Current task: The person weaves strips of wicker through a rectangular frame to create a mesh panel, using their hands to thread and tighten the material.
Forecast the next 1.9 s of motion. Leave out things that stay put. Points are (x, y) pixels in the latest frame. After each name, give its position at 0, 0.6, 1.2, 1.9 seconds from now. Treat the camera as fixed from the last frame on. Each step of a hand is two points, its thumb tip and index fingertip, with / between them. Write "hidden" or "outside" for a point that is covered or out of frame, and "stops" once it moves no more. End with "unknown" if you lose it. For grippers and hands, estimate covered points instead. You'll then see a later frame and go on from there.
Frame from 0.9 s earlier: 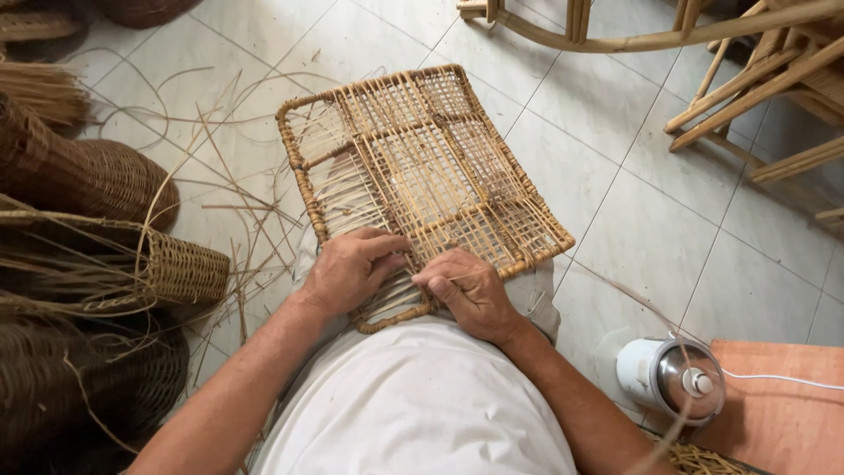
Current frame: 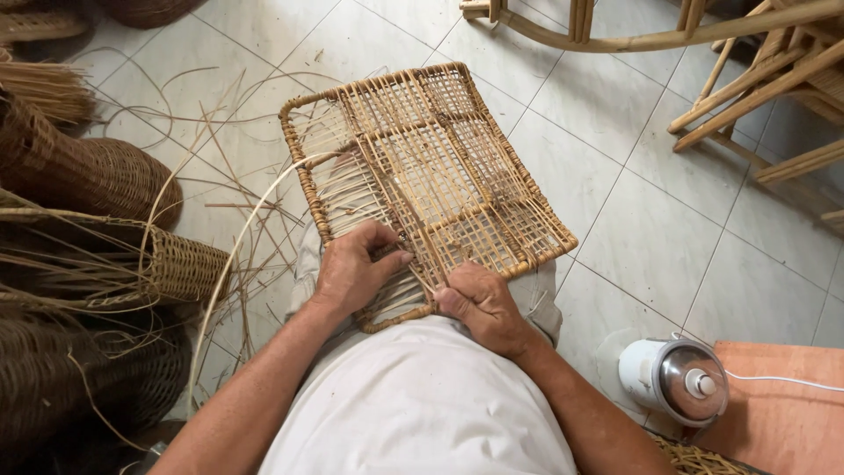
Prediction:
long pale wicker strip: (251, 222) (470, 252) (223, 241) (213, 237)
left hand: (408, 258)/(395, 238) (397, 249)/(402, 242) (411, 254)/(398, 237) (401, 260)/(405, 258)
right hand: (443, 290)/(439, 310) (453, 284)/(433, 296) (443, 297)/(443, 327) (449, 301)/(465, 331)

